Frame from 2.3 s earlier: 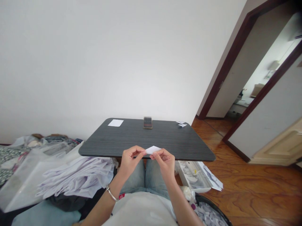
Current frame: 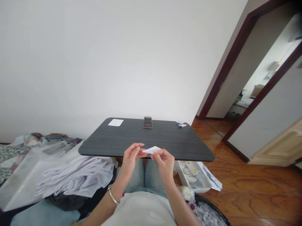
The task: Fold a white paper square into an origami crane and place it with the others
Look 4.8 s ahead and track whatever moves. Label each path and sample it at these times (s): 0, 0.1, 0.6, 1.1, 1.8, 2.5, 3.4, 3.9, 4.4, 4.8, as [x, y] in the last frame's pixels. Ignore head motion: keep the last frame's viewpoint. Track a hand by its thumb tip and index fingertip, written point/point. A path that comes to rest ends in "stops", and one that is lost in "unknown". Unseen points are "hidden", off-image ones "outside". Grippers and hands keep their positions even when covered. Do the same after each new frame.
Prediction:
white folded origami paper: [152, 150] [152, 150] [152, 151] [151, 151] [150, 150] [152, 150] [148, 154] stops
left hand: [143, 147]/[144, 145] [145, 148]/[146, 147] [150, 152]/[147, 151] [151, 154]/[149, 151] [149, 153]/[147, 148] [149, 153]/[147, 143] [148, 154]/[146, 152] [146, 154]/[146, 154] [147, 154]/[144, 154] [142, 150]/[141, 151]
right hand: [154, 151]/[155, 156] [154, 151]/[155, 156] [153, 152]/[154, 156] [152, 152]/[155, 156] [151, 152]/[156, 151] [152, 151]/[158, 149] [150, 153]/[151, 155] [149, 155]/[151, 156] [150, 155]/[152, 157] [152, 155]/[154, 158]

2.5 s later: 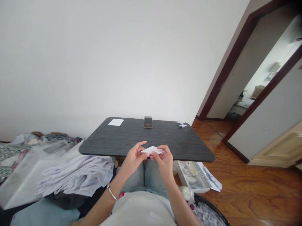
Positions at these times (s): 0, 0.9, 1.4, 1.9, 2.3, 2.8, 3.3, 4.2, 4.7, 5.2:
white folded origami paper: [152, 150] [148, 154] [148, 157] stops
left hand: [149, 153]/[147, 142] [148, 154]/[146, 152] [146, 154]/[146, 154] [147, 154]/[144, 153] [142, 149]/[141, 151] [147, 153]/[146, 153] [147, 152]/[144, 152] [150, 153]/[147, 155] [148, 153]/[145, 154] [146, 152]/[144, 152]
right hand: [152, 151]/[158, 149] [150, 153]/[151, 154] [149, 154]/[151, 156] [150, 155]/[152, 157] [152, 155]/[154, 158] [152, 155]/[153, 158] [152, 156]/[153, 159] [151, 157]/[150, 161] [150, 155]/[150, 156] [151, 154]/[151, 155]

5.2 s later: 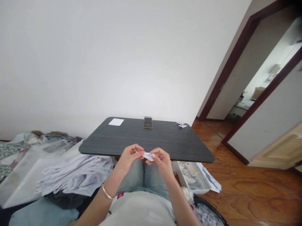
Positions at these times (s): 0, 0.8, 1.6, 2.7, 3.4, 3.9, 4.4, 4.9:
left hand: [146, 152]/[143, 151] [148, 154]/[145, 153] [149, 156]/[147, 157] [148, 156]/[148, 156] [147, 155]/[145, 153] stops

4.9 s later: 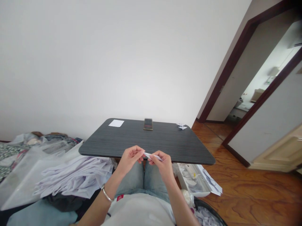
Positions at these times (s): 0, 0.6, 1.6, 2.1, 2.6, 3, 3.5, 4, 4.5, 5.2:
left hand: [145, 151]/[145, 153] [145, 152]/[145, 158] [147, 155]/[146, 161] [145, 153]/[146, 160] [144, 155]/[143, 159] [144, 154]/[142, 159] [149, 154]/[145, 159] [149, 155]/[145, 160] [149, 156]/[145, 161] [144, 153]/[147, 151]

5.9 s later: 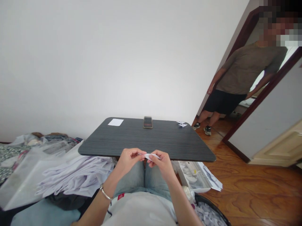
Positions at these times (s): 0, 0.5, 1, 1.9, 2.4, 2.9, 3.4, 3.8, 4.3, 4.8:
white folded origami paper: [148, 156] [148, 156] [148, 155] [147, 158] [147, 156] [147, 156] [148, 154] [148, 153] [148, 152] [149, 150]
left hand: [145, 156]/[146, 155] [143, 153]/[146, 153] [147, 155]/[147, 157] [146, 154]/[144, 158] [146, 154]/[144, 157] [143, 154]/[142, 158] [140, 151]/[142, 154] [146, 155]/[147, 151] stops
right hand: [149, 155]/[149, 159] [149, 155]/[149, 159] [148, 155]/[149, 159] [148, 155]/[147, 159] [147, 156]/[147, 159] [148, 155]/[148, 159] [151, 153]/[150, 157] [152, 151]/[150, 153] [152, 152]/[152, 149] [153, 151]/[155, 152]

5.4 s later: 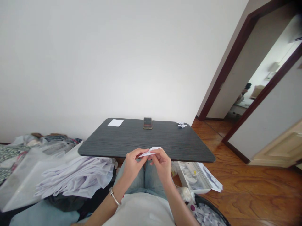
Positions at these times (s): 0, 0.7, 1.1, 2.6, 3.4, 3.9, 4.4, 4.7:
left hand: [147, 156]/[149, 152] [149, 155]/[151, 152] [149, 162]/[151, 155] [148, 157]/[147, 157] [146, 153]/[148, 156] [148, 154]/[147, 156] [146, 153]/[143, 150] [144, 155]/[147, 153]
right hand: [151, 155]/[150, 153] [154, 153]/[154, 155] [151, 157]/[152, 160] [147, 158]/[149, 157] [150, 154]/[149, 158] [150, 154]/[150, 157] [149, 153]/[152, 154] [151, 151]/[149, 152]

